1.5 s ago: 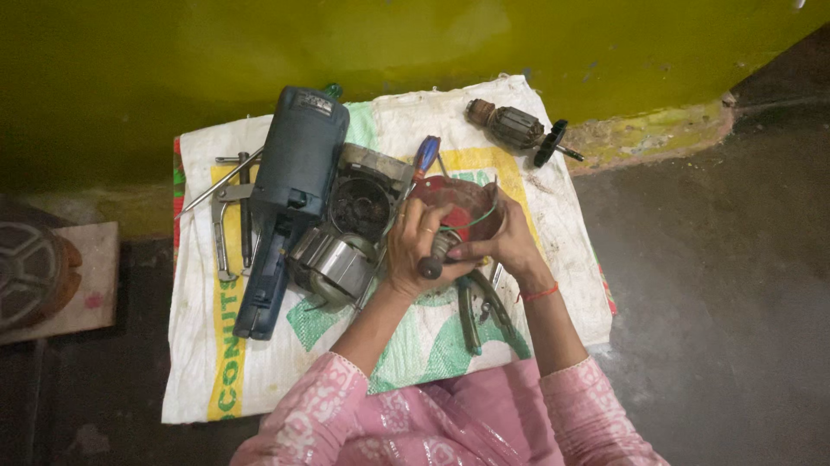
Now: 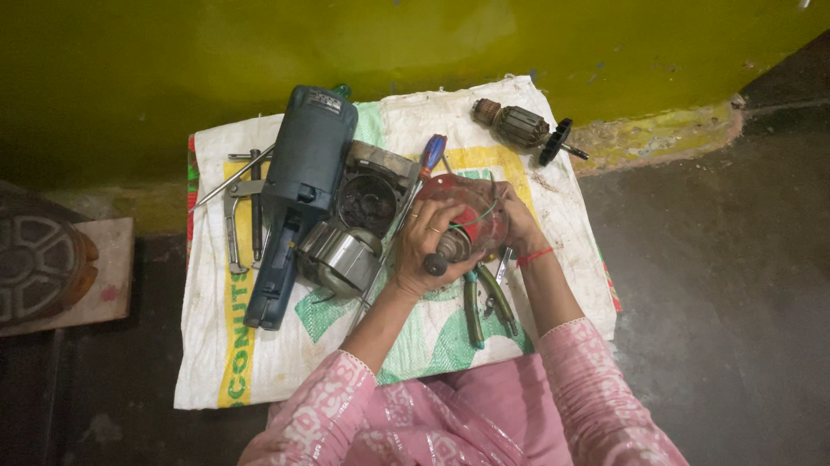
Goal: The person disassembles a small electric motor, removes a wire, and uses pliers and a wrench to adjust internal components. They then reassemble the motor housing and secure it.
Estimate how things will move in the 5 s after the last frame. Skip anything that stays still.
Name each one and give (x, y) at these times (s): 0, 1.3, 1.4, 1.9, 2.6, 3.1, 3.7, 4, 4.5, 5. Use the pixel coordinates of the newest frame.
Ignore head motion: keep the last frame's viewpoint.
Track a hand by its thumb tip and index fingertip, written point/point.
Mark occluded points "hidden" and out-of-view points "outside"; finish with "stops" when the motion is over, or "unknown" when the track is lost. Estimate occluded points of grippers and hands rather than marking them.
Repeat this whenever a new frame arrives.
left hand: (481, 253)/(462, 206) (472, 254)/(468, 211) (473, 255)/(468, 211) (474, 253)/(465, 212) (479, 255)/(469, 211) (477, 269)/(468, 207) (468, 274)/(453, 216) (465, 271)/(451, 215) (462, 269)/(449, 210) (468, 255)/(458, 204)
right hand: (482, 195)/(472, 188) (483, 186)/(482, 208) (485, 193)/(473, 187) (475, 194)/(484, 203) (476, 193)/(474, 203) (487, 211)/(489, 211) (493, 207)/(481, 220) (471, 248)/(470, 202) (456, 252)/(483, 182) (453, 259)/(481, 184)

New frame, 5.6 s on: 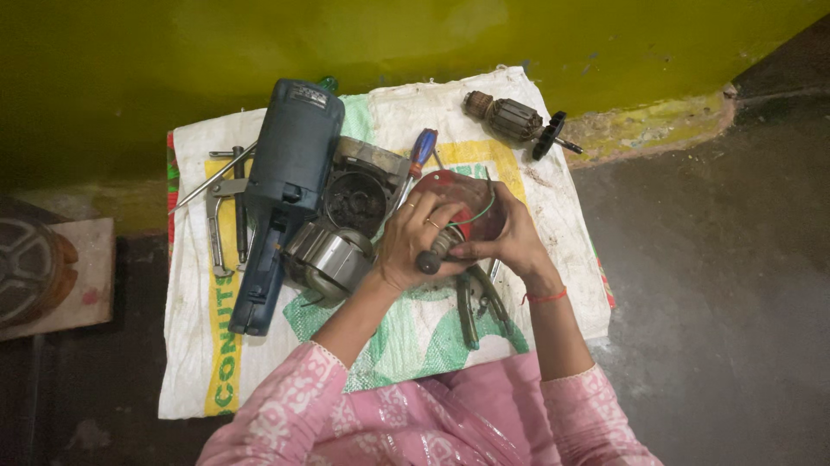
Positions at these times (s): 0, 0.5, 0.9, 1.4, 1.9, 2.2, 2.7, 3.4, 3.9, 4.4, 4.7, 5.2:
small electric motor with red round housing: (455, 217) (459, 212) (459, 213) (459, 213) (460, 213) (461, 213) (460, 214) (450, 222) (445, 224) (443, 230) stops
left hand: (470, 261)/(459, 205) (472, 254)/(465, 200) (473, 259)/(465, 200) (474, 257)/(461, 195) (481, 261)/(459, 182) (470, 261)/(473, 198) (470, 256)/(467, 199) (462, 278)/(455, 206) (438, 249)/(455, 154) (420, 265)/(450, 215) (417, 266)/(449, 216) (421, 260)/(441, 192)
right hand: (455, 253)/(465, 188) (459, 248)/(467, 186) (464, 251)/(473, 191) (464, 247)/(472, 189) (465, 241)/(477, 187) (468, 251)/(475, 192) (468, 248)/(473, 192) (459, 247)/(464, 197) (456, 256)/(462, 197) (455, 259)/(462, 191) (451, 262)/(459, 193) (460, 272)/(460, 199)

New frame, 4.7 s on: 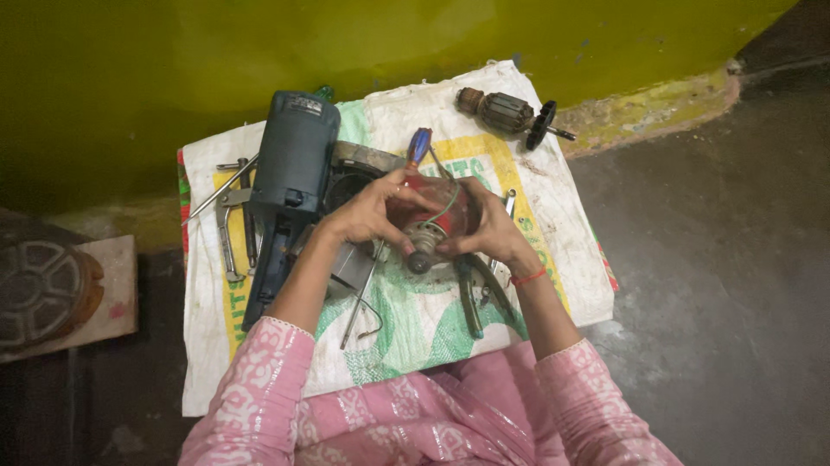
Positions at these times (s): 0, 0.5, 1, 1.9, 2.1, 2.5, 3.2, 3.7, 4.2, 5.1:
yellow-handled screwdriver: hidden hidden hidden hidden hidden hidden (445, 178) (473, 202) (478, 203) (483, 251)
left hand: (409, 259)/(437, 208) (412, 253)/(430, 186) (419, 258)/(438, 179) (419, 243)/(435, 179) (427, 239)/(433, 182) (429, 244)/(432, 178) (466, 244)/(432, 189) (428, 236)/(427, 187) (425, 234)/(423, 188) (434, 237)/(421, 193)
right hand: (442, 253)/(447, 185) (451, 262)/(447, 191) (455, 256)/(453, 188) (457, 241)/(456, 179) (453, 248)/(456, 184) (457, 247)/(456, 182) (450, 229)/(469, 206) (462, 229)/(472, 210) (488, 228)/(492, 206) (526, 277)/(527, 266)

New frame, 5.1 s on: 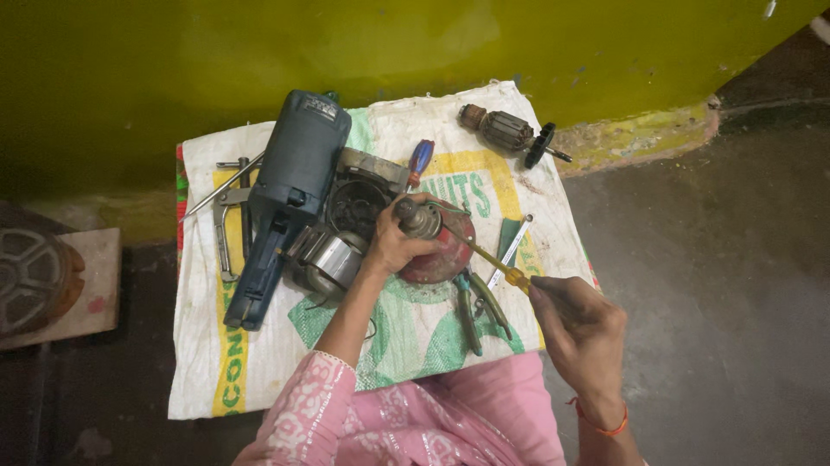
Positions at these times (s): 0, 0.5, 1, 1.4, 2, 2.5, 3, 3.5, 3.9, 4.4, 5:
yellow-handled screwdriver: (499, 265) (503, 266) (500, 265) (490, 276) (475, 274) (475, 273) (495, 266) (471, 277) (479, 275) (479, 274) (491, 278)
left hand: (442, 248)/(431, 204) (442, 247)/(434, 204) (440, 246)/(429, 201) (442, 248)/(431, 204) (442, 245)/(438, 206) (438, 241)/(430, 201) (441, 240)/(433, 200) (444, 244)/(439, 208) (446, 248)/(444, 210) (452, 246)/(452, 204) (460, 247)/(462, 214)
right hand: (536, 293)/(537, 283) (545, 294)/(544, 284) (540, 291)/(539, 284) (519, 301)/(519, 294) (498, 322)/(496, 301) (504, 322)/(499, 300) (517, 298)/(513, 276) (484, 314)/(488, 297) (501, 313)/(503, 296) (501, 312)/(505, 298) (509, 314)/(511, 299)

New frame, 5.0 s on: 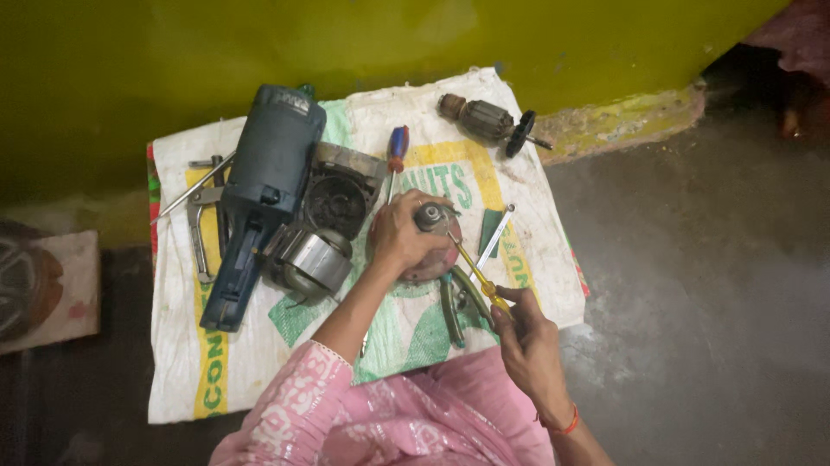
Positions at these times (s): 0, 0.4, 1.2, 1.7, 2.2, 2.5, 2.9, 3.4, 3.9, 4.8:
small electric motor with red round housing: (424, 234) (426, 235) (421, 235) (418, 236) (420, 235) (418, 238) (412, 236) (411, 235) (406, 234) (404, 235)
yellow-handled screwdriver: (479, 274) (472, 277) (469, 269) (459, 275) (506, 240) (468, 241) hidden hidden hidden hidden
left hand: (448, 242)/(450, 208) (442, 245)/(442, 212) (439, 243)/(431, 209) (437, 238)/(427, 208) (435, 239)/(426, 210) (430, 240)/(423, 207) (430, 239)/(424, 199) (430, 237)/(422, 200) (424, 236)/(421, 198) (427, 241)/(404, 197)
right hand: (499, 310)/(500, 294) (494, 315)/(494, 300) (495, 310)/(496, 294) (475, 321)/(480, 300) (512, 273)/(517, 259) (465, 244)/(468, 228) (432, 225)/(424, 208) (432, 227)/(425, 207) (427, 233)/(421, 208) (431, 228)/(416, 203)

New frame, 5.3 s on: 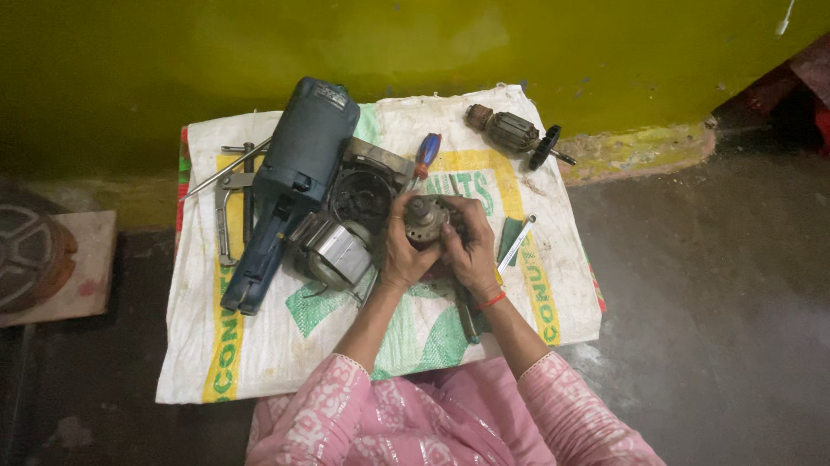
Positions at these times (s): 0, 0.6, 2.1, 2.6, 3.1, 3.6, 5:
left hand: (447, 234)/(415, 187) (439, 225)/(422, 191) (448, 231)/(442, 198) (448, 237)/(442, 203) (450, 236)/(430, 185) (456, 236)/(431, 194) (450, 265)/(435, 201)
right hand: (445, 226)/(444, 199) (450, 228)/(448, 202) (461, 231)/(451, 205) (483, 184)/(483, 176) (445, 175)/(440, 147) (436, 174)/(437, 165) (446, 186)/(453, 198)

